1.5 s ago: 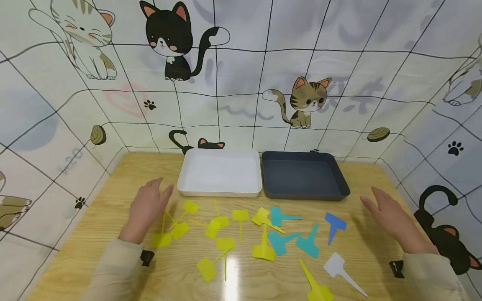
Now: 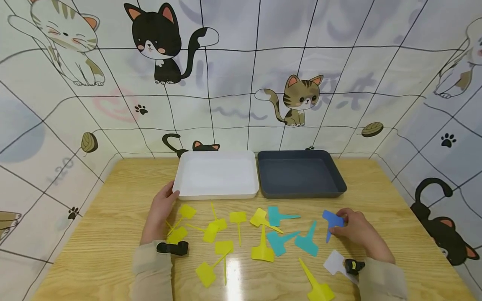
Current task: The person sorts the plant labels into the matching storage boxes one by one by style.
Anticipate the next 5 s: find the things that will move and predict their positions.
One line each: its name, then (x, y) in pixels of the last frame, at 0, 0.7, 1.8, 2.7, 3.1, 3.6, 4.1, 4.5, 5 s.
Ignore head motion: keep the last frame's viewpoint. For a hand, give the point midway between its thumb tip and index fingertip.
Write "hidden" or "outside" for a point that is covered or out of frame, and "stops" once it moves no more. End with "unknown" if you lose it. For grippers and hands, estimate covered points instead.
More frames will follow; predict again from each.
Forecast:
blue T-shaped plant label: (332, 221) (332, 220) (319, 189) (301, 174) (313, 177) (318, 183) (313, 188) (307, 187) (307, 186)
right hand: (337, 222) (339, 219) (329, 190) (313, 177) (321, 179) (327, 183) (322, 187) (321, 188) (326, 178)

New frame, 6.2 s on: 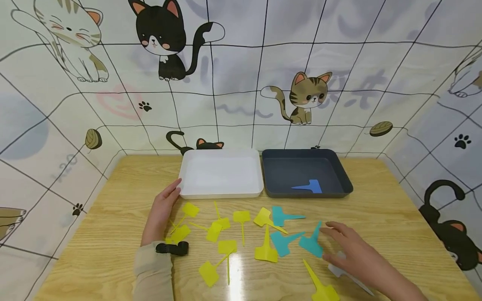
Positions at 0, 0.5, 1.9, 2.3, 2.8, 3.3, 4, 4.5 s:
white T-shaped plant label: (337, 267) (337, 267) (326, 259) (326, 256) (328, 258) (331, 249) (317, 198) (309, 182)
right hand: (323, 244) (329, 277) (327, 261) (329, 259) (329, 259) (330, 245) (327, 198) (319, 183)

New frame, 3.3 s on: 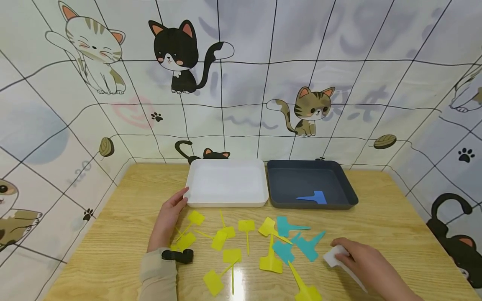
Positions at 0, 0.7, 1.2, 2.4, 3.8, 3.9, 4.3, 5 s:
white T-shaped plant label: (336, 258) (321, 207) (314, 191) (305, 186) (302, 187) stops
right hand: (335, 255) (331, 208) (324, 193) (311, 188) (303, 194) (304, 194) unknown

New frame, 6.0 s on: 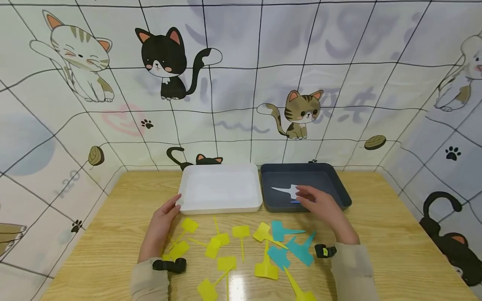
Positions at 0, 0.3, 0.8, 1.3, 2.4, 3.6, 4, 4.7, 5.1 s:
teal T-shaped plant label: (279, 231) (279, 231) (279, 231) (279, 231) (281, 230) (278, 219) (275, 196) (302, 186) (315, 187)
right hand: (299, 194) (295, 211) (304, 229) (306, 231) (306, 238) (302, 222) (299, 203) (317, 195) (329, 193)

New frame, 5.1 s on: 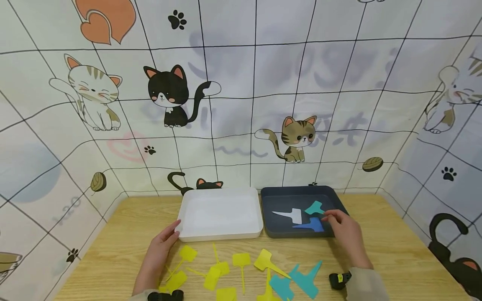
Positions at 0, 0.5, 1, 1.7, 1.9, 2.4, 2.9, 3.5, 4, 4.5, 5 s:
right hand: (330, 214) (326, 218) (325, 223) (325, 224) (325, 223) (325, 218) (320, 212) (303, 236) (297, 248) (282, 277) (278, 285)

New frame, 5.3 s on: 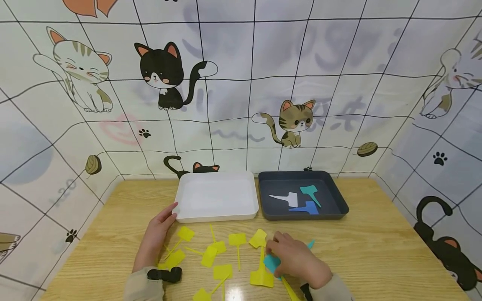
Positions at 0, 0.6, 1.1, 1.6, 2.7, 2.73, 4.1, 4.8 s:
teal T-shaped plant label: (273, 263) (278, 272) (281, 251) (285, 227) (285, 194) (285, 195) (280, 202) (279, 203)
right hand: (273, 268) (279, 267) (280, 244) (290, 222) (296, 195) (296, 195) (285, 207) (283, 206)

